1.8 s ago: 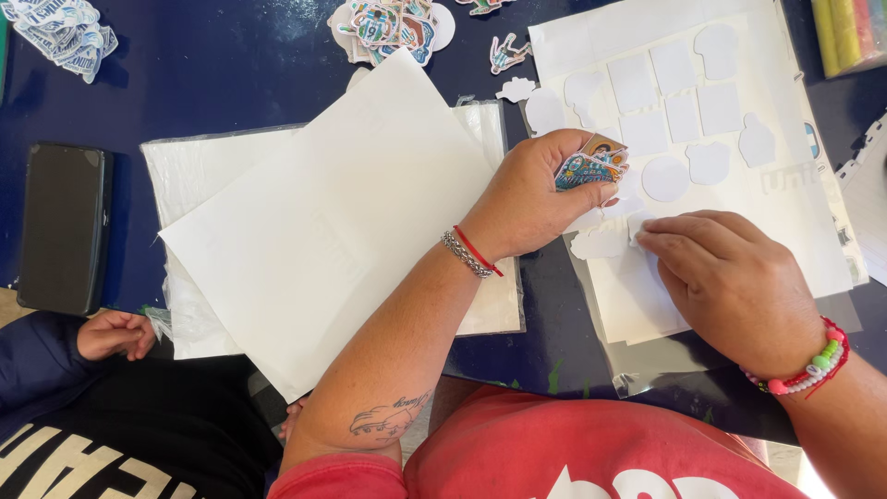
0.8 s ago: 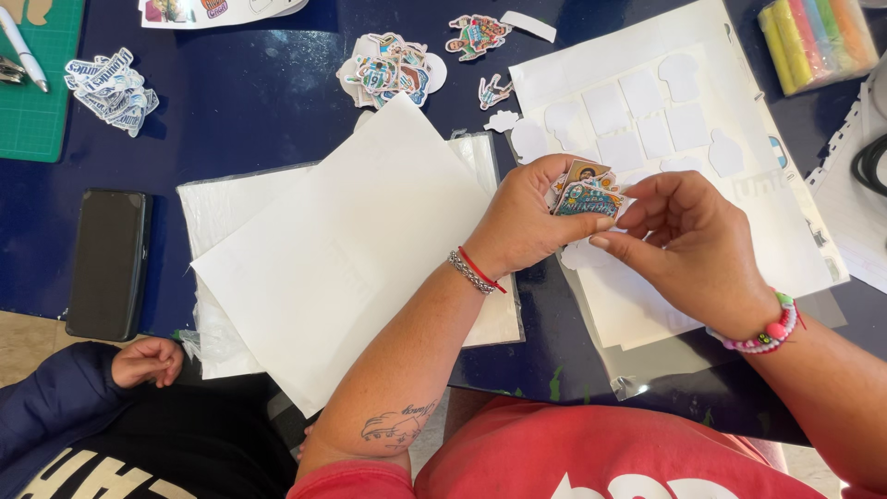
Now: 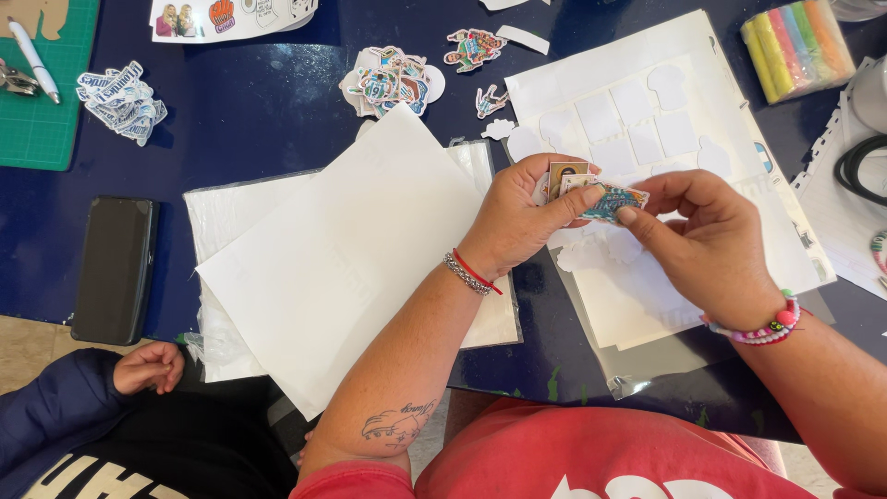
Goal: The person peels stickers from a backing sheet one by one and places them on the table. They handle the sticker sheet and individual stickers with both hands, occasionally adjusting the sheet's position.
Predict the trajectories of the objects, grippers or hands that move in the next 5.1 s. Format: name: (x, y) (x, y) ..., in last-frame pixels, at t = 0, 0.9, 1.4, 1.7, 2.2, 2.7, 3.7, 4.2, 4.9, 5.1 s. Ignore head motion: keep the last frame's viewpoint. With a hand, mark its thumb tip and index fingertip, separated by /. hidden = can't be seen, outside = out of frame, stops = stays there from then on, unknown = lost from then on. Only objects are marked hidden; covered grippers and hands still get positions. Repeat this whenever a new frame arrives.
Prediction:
teal lettered sticker: (610, 202) (671, 232) (666, 230) (658, 231) (669, 219) stops
rectangular picture sticker: hidden hidden hidden hidden hidden (580, 173) (696, 144) (711, 191) stops
left hand: (594, 191)/(597, 173) (604, 216)/(596, 191) (606, 217)/(597, 193) (603, 214)/(598, 189) (572, 163)/(588, 170) (581, 201)/(601, 159) (576, 188)/(602, 152) (577, 192)/(605, 157) stops
right hand: (627, 216)/(637, 191) (707, 241)/(693, 227) (705, 246)/(680, 224) (723, 267)/(675, 226) (704, 251)/(671, 214) (596, 197)/(590, 166) (724, 142)/(726, 130) (739, 210)/(734, 198) (746, 227)/(736, 216) (736, 232)/(731, 216)

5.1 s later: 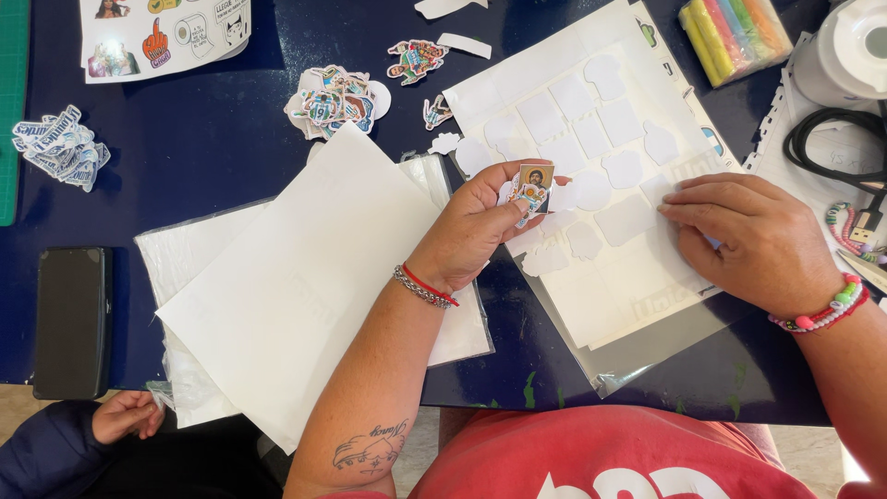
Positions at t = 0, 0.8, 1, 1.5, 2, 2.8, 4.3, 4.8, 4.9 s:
handful of stickers: (529, 189) (539, 190) (533, 194) (533, 188) (534, 187) (537, 185) (543, 208) stops
small blue and orange sticker: (528, 197) (541, 197) (546, 202) (721, 164) (696, 160) (684, 178) (659, 187) stops
rectangular saint portrait sticker: (534, 184) (542, 176) (541, 180) (536, 187) (538, 186) (540, 184) (613, 270) (556, 298) (554, 298)
left hand: (527, 205)/(551, 168) (538, 205)/(553, 165) (531, 185)/(558, 172) (526, 184)/(549, 173) (527, 181)/(552, 173) (528, 193)/(543, 171) (539, 211)/(559, 191) stops
right hand: (680, 227)/(672, 212) (552, 221)/(545, 179) (550, 211)/(557, 186) (735, 169)/(728, 162) (713, 181)/(704, 171) (700, 200)/(679, 172) (633, 276)/(610, 262) (591, 303)/(573, 296) (589, 302)/(572, 297)

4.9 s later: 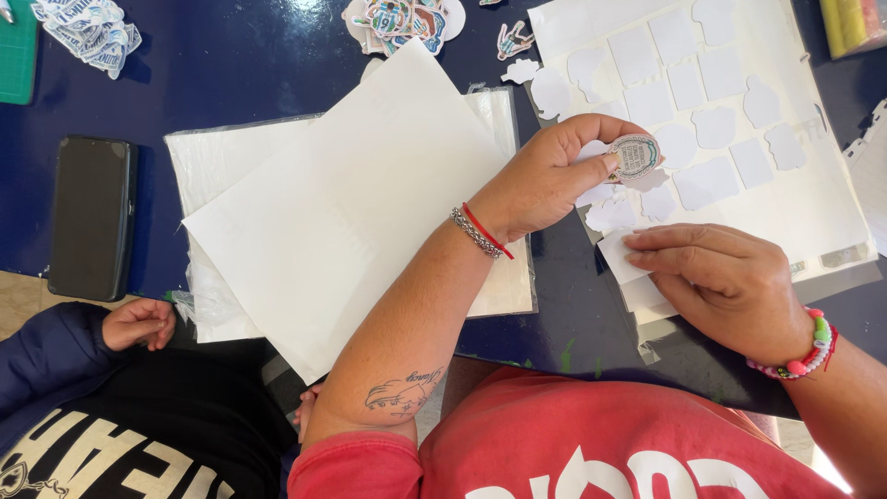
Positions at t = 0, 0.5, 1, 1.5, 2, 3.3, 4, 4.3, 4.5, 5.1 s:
handful of stickers: (626, 158) (626, 160) (628, 149) (605, 161) (599, 154) (600, 160) (601, 161) (588, 156) stops
round text sticker: (633, 155) (634, 157) (634, 146) (715, 167) (668, 244) (666, 251) (658, 240) stops
white scalloped sticker: hidden hidden hidden (638, 177) (634, 170) (634, 175) (642, 177) (703, 173) (707, 215) (706, 225)
right hand: (657, 266)/(641, 258) (650, 271)/(627, 261) (676, 236)/(660, 215) (721, 181)/(730, 171) (684, 262)/(676, 258) (683, 279)/(667, 263) (672, 223)/(699, 176) (729, 183)/(728, 169) (739, 214)/(731, 199) (731, 213)/(724, 172)

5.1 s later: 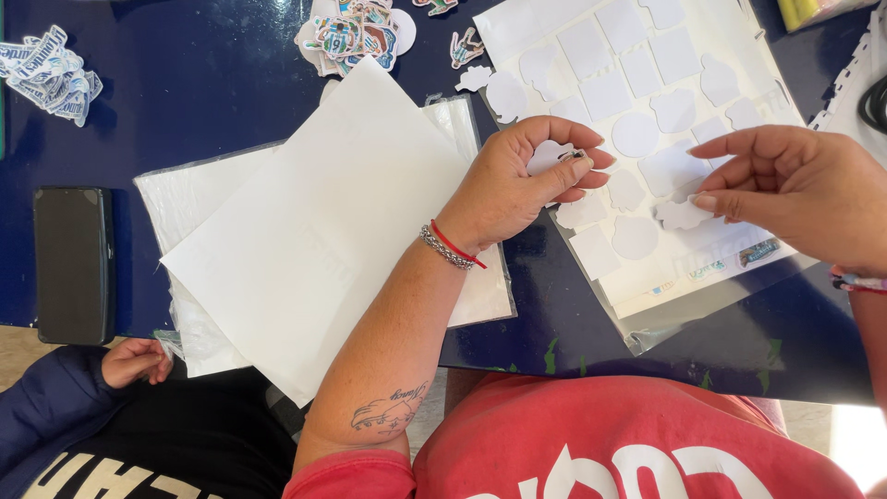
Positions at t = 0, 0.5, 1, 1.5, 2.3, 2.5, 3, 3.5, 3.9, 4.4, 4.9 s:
handful of stickers: (552, 157) (552, 156) (550, 158) (550, 158) (571, 168) (569, 169) (558, 154) (516, 125) (485, 98) (463, 87) (464, 92)
white scalloped sticker: (682, 213) (679, 211) (676, 213) (670, 210) (665, 209) stops
tiny dark figure sticker: hidden hidden hidden hidden (598, 175) (600, 177) (778, 128) (841, 125) (830, 135) (740, 149) (533, 69)
white rounded die-cut sticker: hidden hidden hidden hidden hidden hidden (558, 154) (516, 125) (485, 98) (463, 87) (464, 92)
left hand: (584, 160)/(596, 146) (584, 160)/(596, 145) (583, 163)/(595, 146) (585, 158)/(596, 146) (589, 167)/(605, 139) (590, 171)/(606, 137) (576, 161)/(598, 129) (537, 126)/(547, 97) (486, 92)/(486, 59) (464, 83)/(464, 51) (463, 94)/(471, 61)
right hand: (707, 199)/(697, 157) (702, 198)/(692, 149) (694, 198)/(693, 152) (687, 204)/(709, 162) (615, 174)/(622, 150) (621, 186)/(627, 149) (782, 132)/(799, 123) (857, 141)/(868, 141) (846, 154)/(852, 160) (780, 167)/(775, 151) (557, 79)/(544, 71)

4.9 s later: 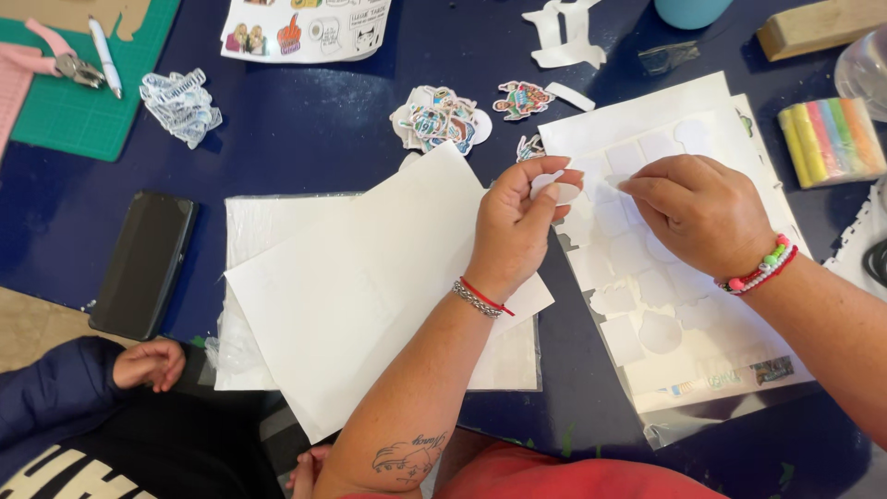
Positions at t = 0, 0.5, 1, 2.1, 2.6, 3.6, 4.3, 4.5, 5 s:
handful of stickers: (554, 189) (556, 191) (558, 189) (553, 213) (549, 210) (502, 155) (508, 146) hidden hidden
tiny dark figure sticker: (618, 183) (609, 185) (609, 185) (637, 180) (624, 187) (592, 153) (556, 161) (547, 163) (524, 168)
white rounded die-cut sticker: (554, 189) (561, 192) (562, 190) hidden hidden (495, 157) (507, 144) (586, 149) (770, 305)
left hand: (553, 190)/(565, 166) (558, 188)/(572, 166) (556, 189)/(570, 165) (587, 199)/(594, 198) (581, 199)/(588, 192) (501, 155)/(485, 117) (500, 151)/(501, 122) (570, 182)/(565, 145) (662, 322)/(671, 274)
right hand: (636, 195)/(629, 187) (625, 198)/(620, 195) (623, 200)/(615, 195) (644, 175)/(647, 169) (625, 178)/(629, 178) (604, 144)/(599, 144) (528, 137)/(532, 136) (627, 158)/(624, 147) (815, 307)/(811, 299)

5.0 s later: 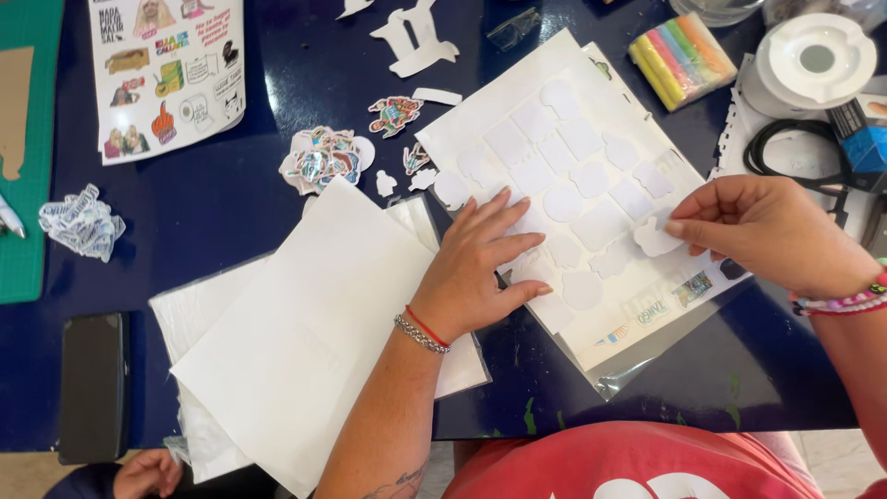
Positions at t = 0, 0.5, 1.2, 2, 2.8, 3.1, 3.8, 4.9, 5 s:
white rounded die-cut sticker: (656, 237) (653, 243) (657, 237) (658, 246) (660, 261) stops
colorful die-cut figure sticker: (395, 114) (395, 114) (395, 114) (395, 114) (395, 114) (395, 114) (743, 202) (716, 233) (705, 232)
right hand: (679, 229)/(677, 223) (670, 237)/(672, 231) (672, 234)/(691, 210) (668, 286)/(669, 248) (429, 139)/(390, 92) (413, 123)/(386, 91) (765, 203)/(757, 180) (739, 220)/(731, 194) (729, 226)/(720, 201)

